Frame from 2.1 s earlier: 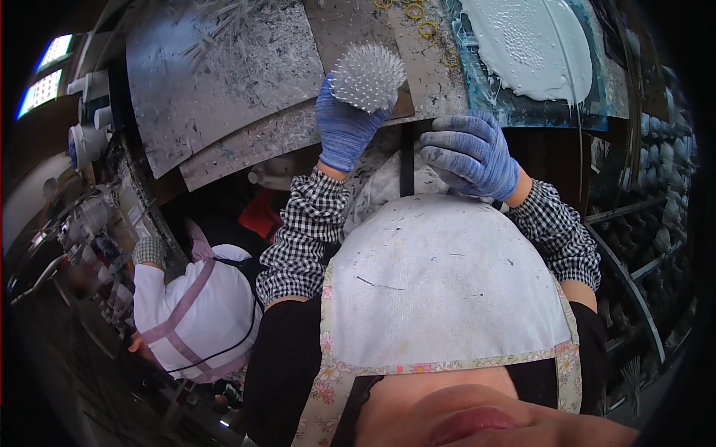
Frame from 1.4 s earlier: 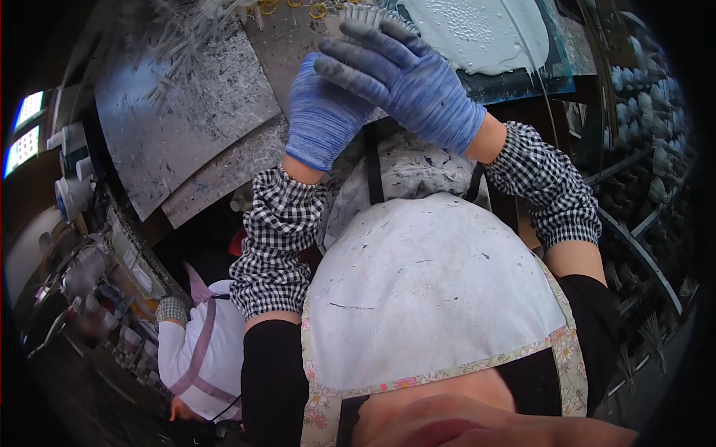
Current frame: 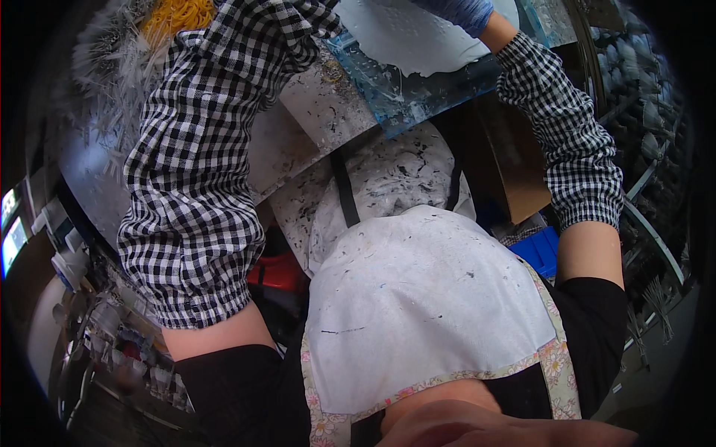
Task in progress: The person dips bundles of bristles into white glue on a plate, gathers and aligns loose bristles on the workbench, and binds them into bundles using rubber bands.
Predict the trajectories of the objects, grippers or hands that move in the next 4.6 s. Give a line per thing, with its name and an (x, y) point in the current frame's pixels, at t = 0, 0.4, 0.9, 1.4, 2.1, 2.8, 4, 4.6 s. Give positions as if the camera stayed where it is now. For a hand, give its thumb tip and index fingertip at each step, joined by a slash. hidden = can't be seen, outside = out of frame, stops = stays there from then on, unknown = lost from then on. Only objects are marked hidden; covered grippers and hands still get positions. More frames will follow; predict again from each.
rubber-banded bundle of white bristle brushes: hidden hidden outside (244, 129) (266, 116) (239, 143) (274, 150) (276, 123)
right hand: outside outside outside (342, 212)/(315, 228) (361, 201)/(337, 203) (373, 130)/(359, 122) (295, 136)/(284, 109) (312, 87)/(319, 83)

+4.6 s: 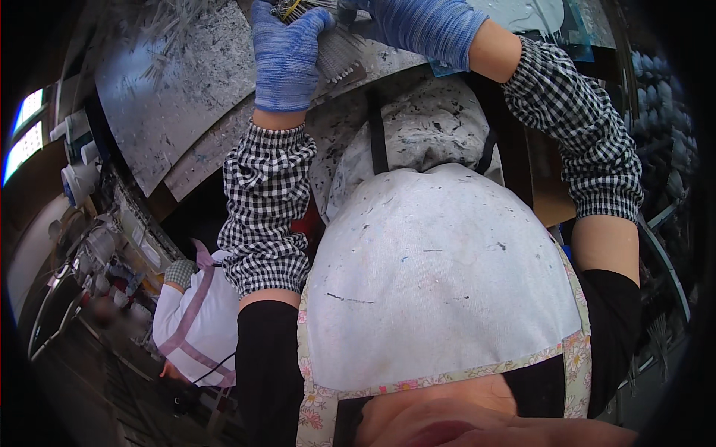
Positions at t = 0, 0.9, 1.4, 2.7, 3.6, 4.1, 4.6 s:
rubber-banded bundle of white bristle brushes: (327, 42) hidden hidden (73, 55) hidden hidden hidden
left hand: (323, 17)/outside outside outside unknown
right hand: (369, 16)/(376, 16) outside outside unknown

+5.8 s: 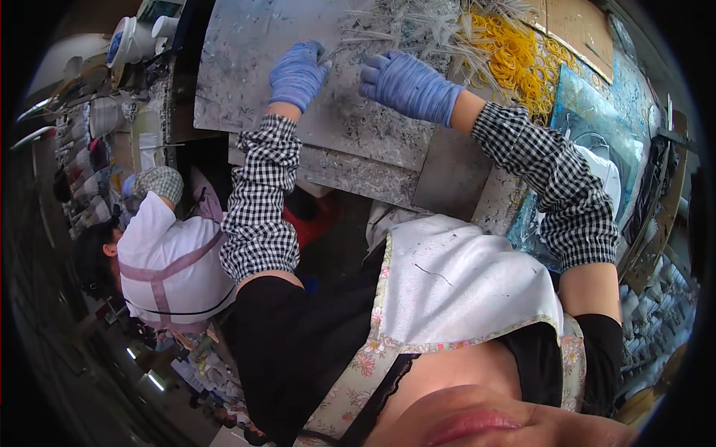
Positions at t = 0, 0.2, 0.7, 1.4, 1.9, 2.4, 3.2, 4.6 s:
bunch of loose wire-stem bristle brushes: (328, 54) (338, 67) (402, 124) (371, 94) (347, 73) (305, 77) (338, 76) (347, 74)
left hand: (330, 64)/(315, 48) (329, 94)/(316, 79) (411, 135)/(406, 119) (347, 67)/(363, 62) (365, 81)/(362, 67) (278, 53)/(286, 48) (337, 82)/(335, 66) (360, 83)/(340, 62)
right hand: (374, 86)/(367, 83) (391, 54)/(385, 45) (389, 100)/(394, 106) (395, 103)/(405, 92) (397, 60)/(400, 52) (394, 71)/(400, 63) (404, 74)/(404, 60) (440, 122)/(440, 116)

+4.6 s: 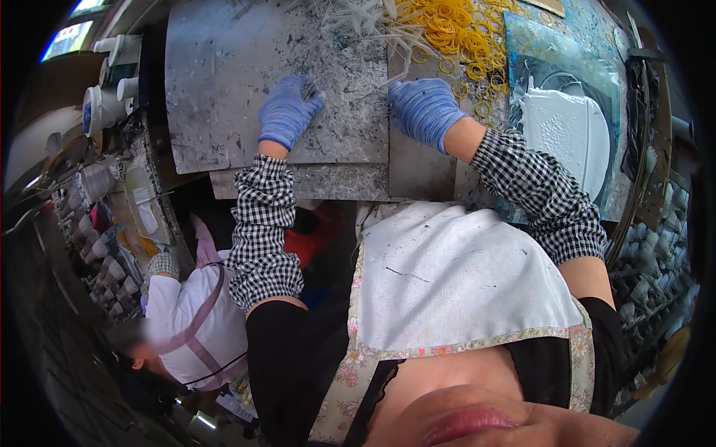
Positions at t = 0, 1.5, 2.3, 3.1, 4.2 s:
bunch of loose wire-stem bristle brushes: (311, 89) (382, 136) (405, 141) (394, 164) (421, 187)
small bunch of loop-ended wire brushes: hidden (404, 76) (431, 140) (443, 118) (458, 125)
left hand: (325, 95)/(303, 80) (378, 109)/(391, 105) (404, 125)/(414, 118) (411, 153)/(411, 145) (428, 169)/(441, 167)
right hand: (408, 110)/(408, 104) (406, 90)/(420, 76) (436, 157)/(430, 128) (450, 114)/(422, 93) (432, 145)/(428, 131)

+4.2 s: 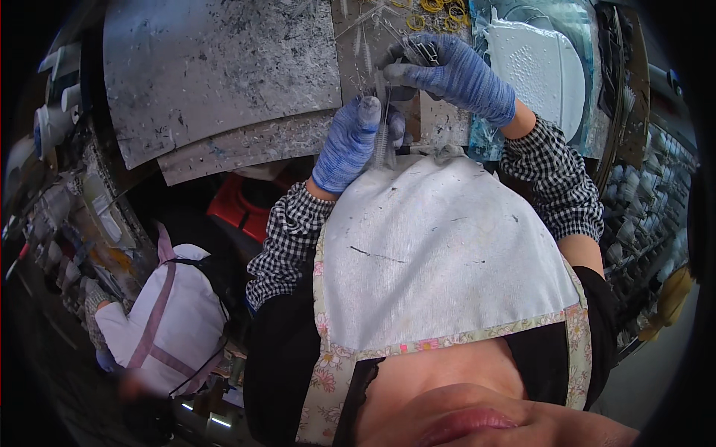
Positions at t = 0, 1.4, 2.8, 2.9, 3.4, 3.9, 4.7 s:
bunch of loose wire-stem bristle brushes: (381, 125) (366, 141) (321, 66) (326, 64) (368, 79) (377, 74) (331, 91)
small bunch of loop-ended wire brushes: (416, 53) (404, 139) outside outside outside (386, 18) (396, 54)
left hand: (388, 102)/(402, 102) (371, 143)/(374, 129) (336, 55)/(343, 51) (331, 46)/(340, 41) (372, 43)/(372, 46) (361, 35)/(370, 32) (339, 73)/(349, 65)
right hand: (389, 77)/(383, 65) (407, 135)/(395, 118) (388, 6)/outside (383, 8)/outside (390, 13)/(412, 19) (373, 44)/(384, 36) (372, 67)/(375, 75)

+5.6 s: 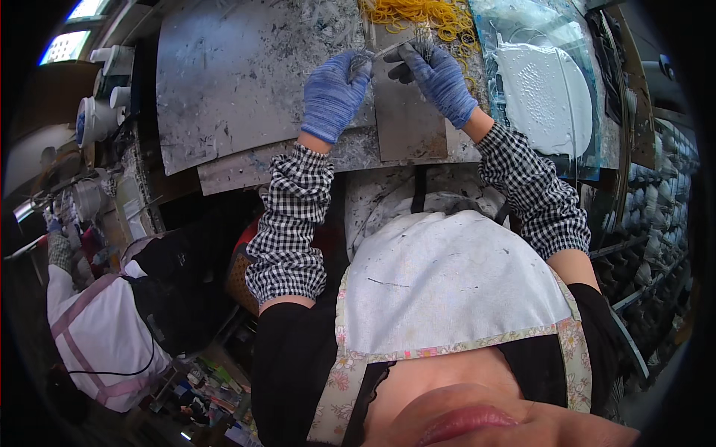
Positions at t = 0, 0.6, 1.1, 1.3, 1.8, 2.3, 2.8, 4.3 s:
bunch of loose wire-stem bristle brushes: (359, 67) (337, 36) (324, 60) (308, 61) (308, 59) (318, 94) (329, 97) hidden
small bunch of loop-ended wire brushes: (422, 47) (374, 57) (378, 31) (381, 19) (353, 24) (355, 85) (364, 69) hidden
left hand: (369, 65)/(362, 59) (347, 31)/(326, 20) (333, 75)/(311, 63) (319, 70)/(293, 59) (331, 56)/(331, 52) (307, 70)/(313, 69) (310, 72)/(324, 70) (291, 63)/(288, 47)
right hand: (403, 53)/(394, 53) (377, 62)/(356, 49) (376, 65)/(355, 63) (364, 41)/(361, 21) (325, 35)/(331, 40) (340, 96)/(327, 76) (353, 83)/(339, 65) (351, 96)/(351, 88)

